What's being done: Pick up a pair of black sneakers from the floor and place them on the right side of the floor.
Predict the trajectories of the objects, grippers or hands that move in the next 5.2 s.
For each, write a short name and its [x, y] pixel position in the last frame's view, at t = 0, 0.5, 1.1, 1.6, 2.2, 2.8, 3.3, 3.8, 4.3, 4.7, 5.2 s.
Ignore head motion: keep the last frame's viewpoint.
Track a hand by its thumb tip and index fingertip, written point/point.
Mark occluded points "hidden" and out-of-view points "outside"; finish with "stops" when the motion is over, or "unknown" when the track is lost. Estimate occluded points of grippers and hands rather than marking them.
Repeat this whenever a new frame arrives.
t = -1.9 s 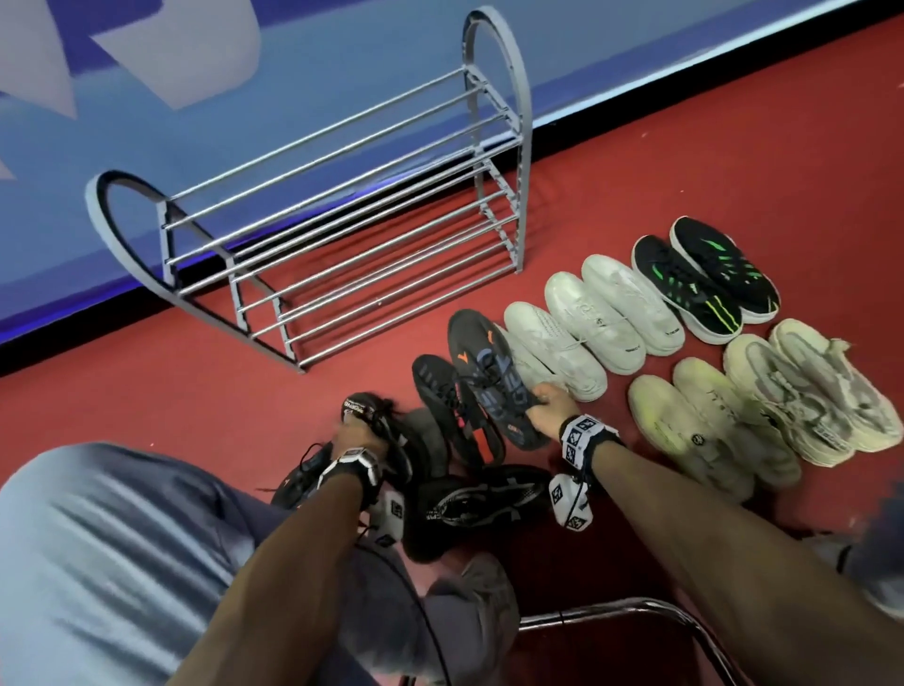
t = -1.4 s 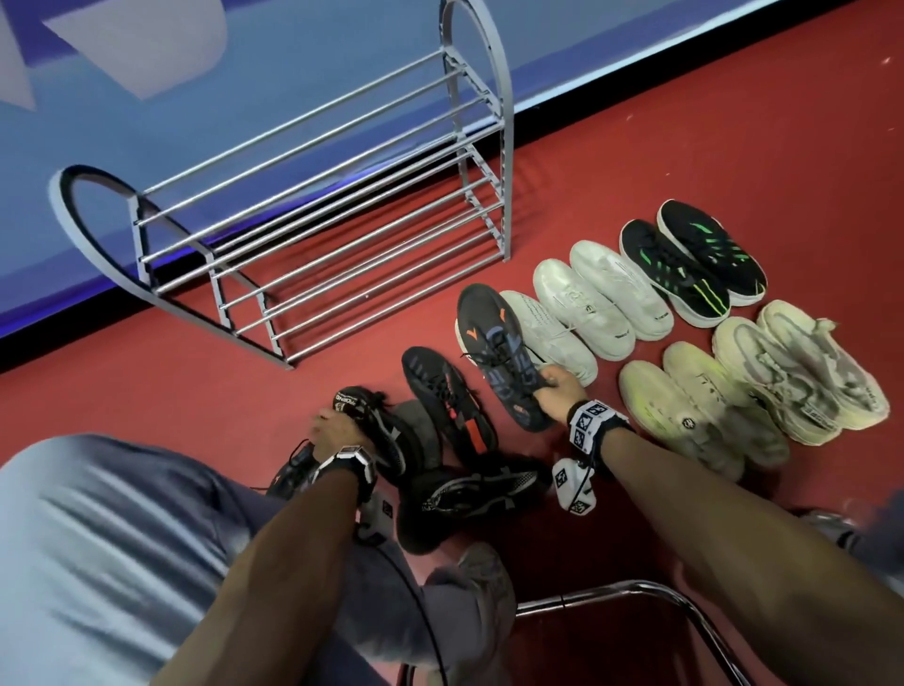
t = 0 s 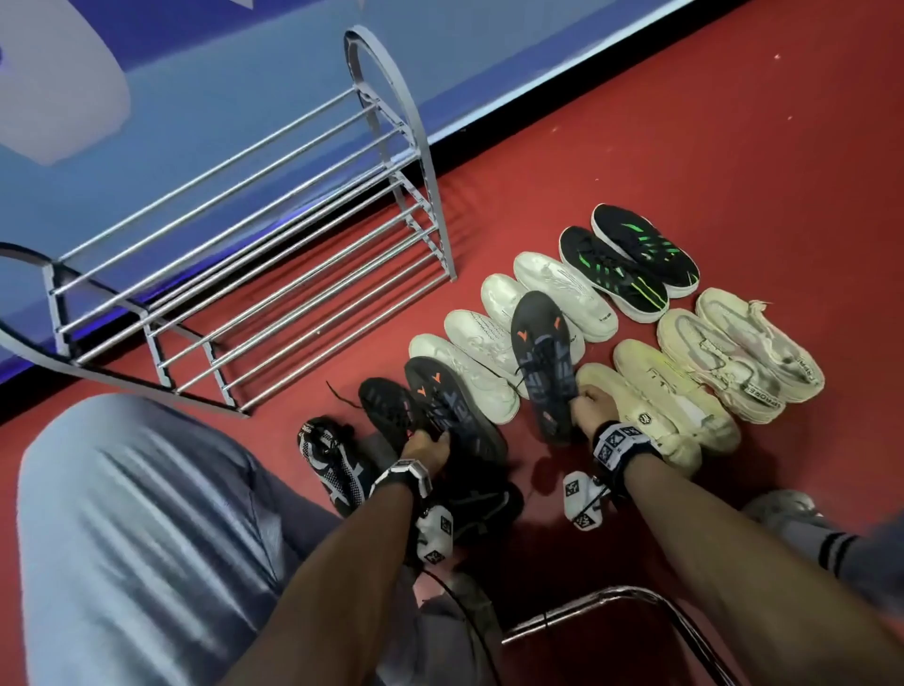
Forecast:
dark sneaker with blue and orange accents: [545, 364] [535, 368] [576, 342] [513, 360] [521, 352] [619, 434] [596, 448] [577, 455] [582, 446] stops
dark sneaker with blue and orange accents: [455, 407] [449, 399] [505, 361] [480, 353] [486, 372] [585, 462] [565, 481] [554, 490] [562, 482] [563, 494] [571, 486]
left hand: [450, 435]/[430, 445] [481, 414]/[460, 424] [520, 382]/[513, 381] [484, 357]/[477, 361] [464, 383]/[467, 383] [565, 475]/[564, 474] [540, 490]/[535, 490] [519, 495]/[513, 502] [530, 486]/[524, 491] [535, 503]/[527, 500] [534, 494]/[525, 506]
right hand: [577, 407]/[571, 405] [566, 410]/[563, 404] [590, 385]/[580, 385] [523, 385]/[515, 377] [547, 384]/[547, 377] [662, 472]/[650, 453] [639, 472]/[628, 463] [622, 468]/[615, 454] [630, 457]/[631, 454] [637, 467]/[627, 447] [635, 469]/[622, 453]

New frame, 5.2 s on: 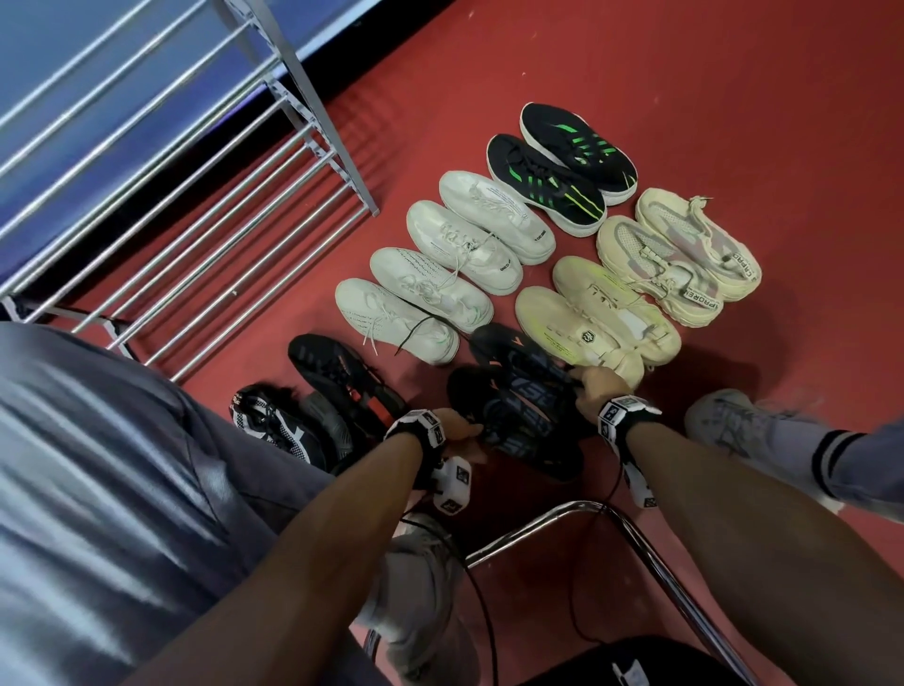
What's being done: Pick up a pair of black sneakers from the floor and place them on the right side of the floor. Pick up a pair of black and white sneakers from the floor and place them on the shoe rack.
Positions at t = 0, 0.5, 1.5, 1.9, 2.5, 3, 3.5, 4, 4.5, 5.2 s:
dark sneaker with blue and orange accents: [511, 420] [478, 406] stops
black and white patterned sneaker: hidden hidden [410, 389] [418, 361] [445, 353] [440, 361] [403, 392] [420, 410] [432, 404] [432, 402]
black sneaker with red stripe: [347, 383] [347, 383] [347, 383] [333, 353] [342, 355] [336, 350] [290, 350] [166, 500] [196, 540] [196, 540]
left hand: [482, 430]/[476, 442] [447, 466]/[439, 411] [403, 368]/[394, 364] [369, 361]/[374, 379] [399, 387]/[370, 373] [376, 398]/[356, 401] [351, 391]/[334, 402] [246, 502]/[239, 504] [293, 461]/[269, 427] [289, 428]/[264, 424]
right hand: [578, 391]/[567, 377] [493, 459]/[463, 392] [438, 381]/[456, 368] [431, 367]/[442, 350] [463, 343]/[473, 328] [452, 346]/[463, 337] [420, 372]/[432, 353] [438, 388]/[438, 368] [450, 389]/[457, 380] [453, 385]/[455, 379]

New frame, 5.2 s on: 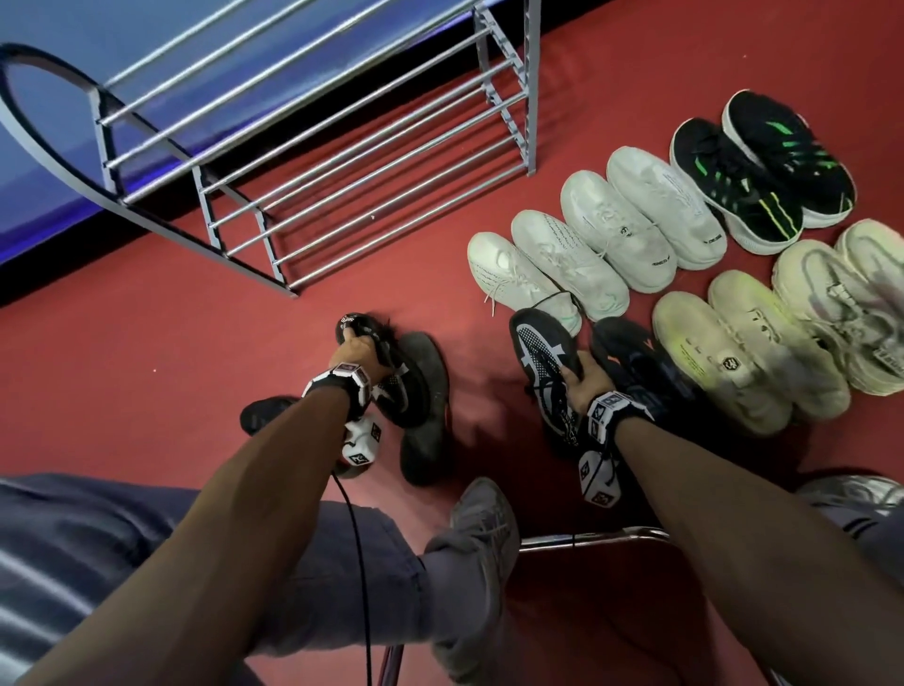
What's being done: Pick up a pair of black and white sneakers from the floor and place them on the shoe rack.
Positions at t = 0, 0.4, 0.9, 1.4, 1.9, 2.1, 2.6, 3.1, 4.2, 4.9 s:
black and white patterned sneaker: [548, 376] [548, 374] [553, 371] [554, 376] [548, 371] [533, 371] [485, 347] [481, 339] [468, 316] [452, 303]
black and white patterned sneaker: [386, 368] [429, 305] [505, 361] [518, 363] [485, 371] [480, 372] [397, 364] [422, 368] [423, 321] [422, 333]
left hand: [393, 357]/[371, 346] [399, 285]/[392, 309] [474, 363]/[460, 371] [489, 399]/[480, 340] [516, 375]/[480, 381] [514, 369]/[461, 379] [422, 347]/[378, 376] [449, 382]/[389, 377] [421, 351]/[400, 345] [434, 372]/[412, 362]
right hand: [562, 368]/[565, 364] [562, 367]/[566, 359] [559, 370]/[563, 360] [560, 369]/[564, 361] [558, 365]/[562, 362] [546, 361]/[549, 351] [497, 338]/[508, 312] [501, 366]/[507, 317] [510, 346]/[508, 325] [492, 328]/[520, 278]

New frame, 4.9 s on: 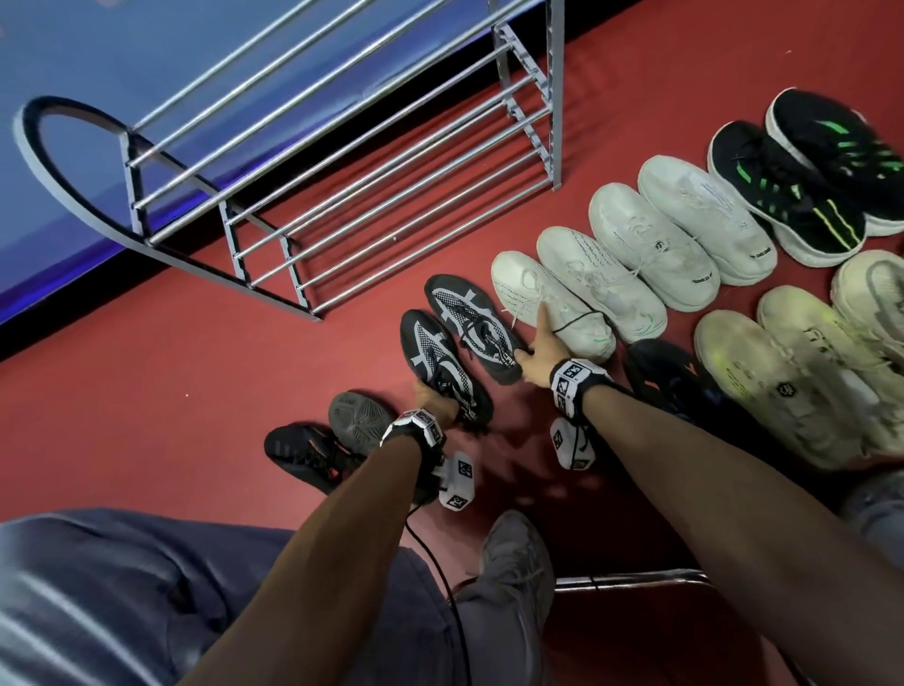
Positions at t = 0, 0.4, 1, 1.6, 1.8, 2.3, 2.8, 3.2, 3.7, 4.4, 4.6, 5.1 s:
black sneaker with red stripe: [315, 457] [315, 457] [307, 452] [363, 396] [375, 379] [419, 313] [446, 358] [439, 368] [426, 357] [520, 520] [516, 516] [517, 492]
black sneaker with red stripe: [364, 424] [364, 424] [364, 424] [386, 384] [386, 387] [435, 338] [478, 335] [496, 343] [524, 362] [564, 510] [562, 500] [562, 479]
left hand: [459, 397]/[436, 387] [461, 390]/[433, 372] [370, 429]/[344, 455] [386, 416]/[388, 420] [380, 392]/[384, 396] [449, 377]/[454, 364] [449, 362]/[456, 374] [434, 407]/[441, 397] [436, 390]/[429, 374] [506, 564]/[509, 568] [512, 551]/[511, 552] [508, 538]/[514, 533]
right hand: [519, 352]/[547, 300] [527, 369]/[534, 350] [433, 449]/[433, 429] [429, 432]/[437, 405] [440, 428]/[441, 393] [477, 381]/[466, 354] [497, 359]/[525, 342] [489, 388]/[527, 379] [546, 383]/[549, 380] [613, 526]/[584, 489] [605, 515]/[594, 494] [604, 488]/[606, 464]

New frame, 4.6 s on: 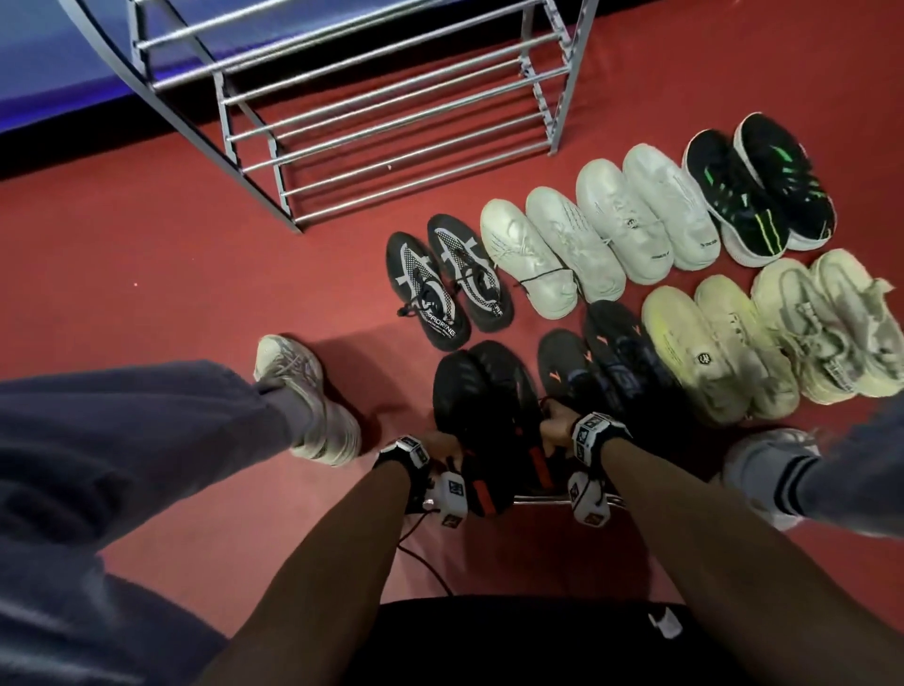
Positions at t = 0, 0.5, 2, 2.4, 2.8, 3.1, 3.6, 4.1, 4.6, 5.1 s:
black and white patterned sneaker: [470, 272] [470, 272] [470, 272] [470, 272] [470, 272] [470, 272] [470, 272] [462, 262] [461, 262] [483, 116]
black and white patterned sneaker: [427, 290] [427, 290] [427, 290] [427, 290] [427, 290] [427, 290] [427, 290] [418, 273] [415, 269] [407, 136]
black sneaker with red stripe: [470, 430] [474, 411] [465, 416] [464, 413] stops
black sneaker with red stripe: [517, 413] [521, 397] [512, 391] [512, 391] [514, 392] stops
left hand: [460, 463]/[460, 462] [458, 451]/[464, 448] [451, 457]/[464, 444] [454, 448]/[463, 439] [462, 441]/[459, 439] [452, 442]/[457, 444] [438, 351]/[433, 360] [434, 293]/[426, 304] [429, 292]/[425, 301] [433, 185]/[425, 188]
right hand: [545, 440]/[538, 425] [549, 418]/[552, 402] [524, 398]/[538, 404] [539, 394]/[546, 396] [550, 397]/[553, 399] [550, 400]/[548, 402] [512, 334]/[525, 342] [473, 279]/[496, 268] [467, 278]/[481, 283] [504, 158]/[514, 157]

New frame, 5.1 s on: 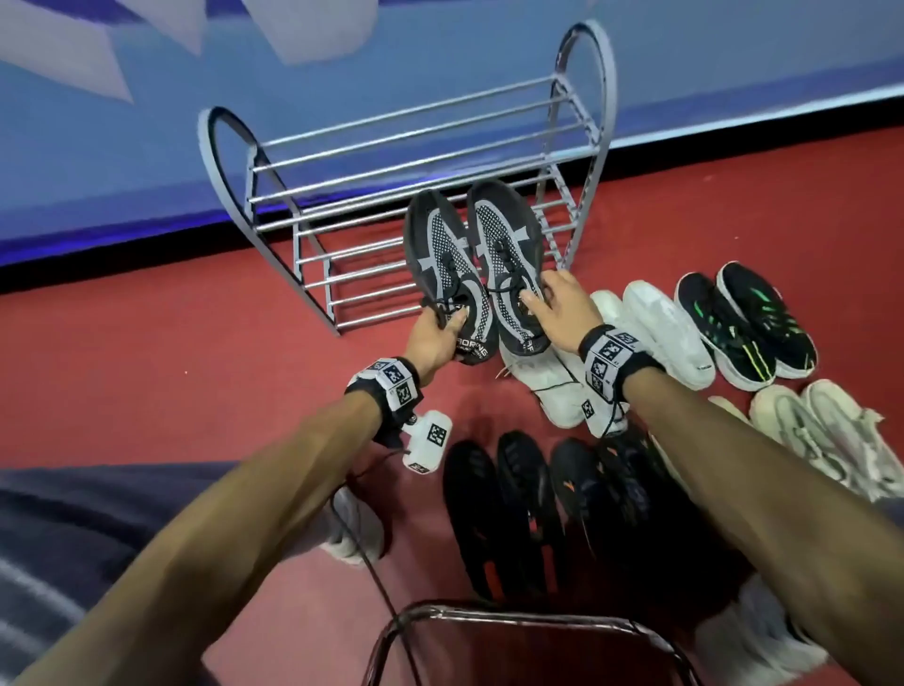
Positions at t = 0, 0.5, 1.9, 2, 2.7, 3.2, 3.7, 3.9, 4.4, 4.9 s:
black and white patterned sneaker: [508, 265] [480, 19] [331, 139] [327, 146] [332, 160] [334, 149] stops
black and white patterned sneaker: [448, 274] [358, 45] [278, 163] [275, 171] [267, 163] [284, 172] [286, 170] stops
left hand: [466, 311]/[457, 312] [389, 145]/[399, 141] [288, 183]/[298, 190] [286, 176]/[295, 192] [285, 195]/[281, 177] [298, 210]/[304, 210] [296, 211]/[304, 207] [298, 204]/[304, 202] [330, 211]/[305, 202] [334, 211]/[268, 203]
right hand: [524, 294]/[532, 293] [485, 63]/[501, 63] [350, 154]/[353, 139] [347, 159]/[350, 145] [339, 191]/[356, 181] [339, 200]/[349, 174] [346, 195]/[363, 173] [339, 192]/[363, 179] [345, 192]/[364, 169] [354, 188]/[373, 161]

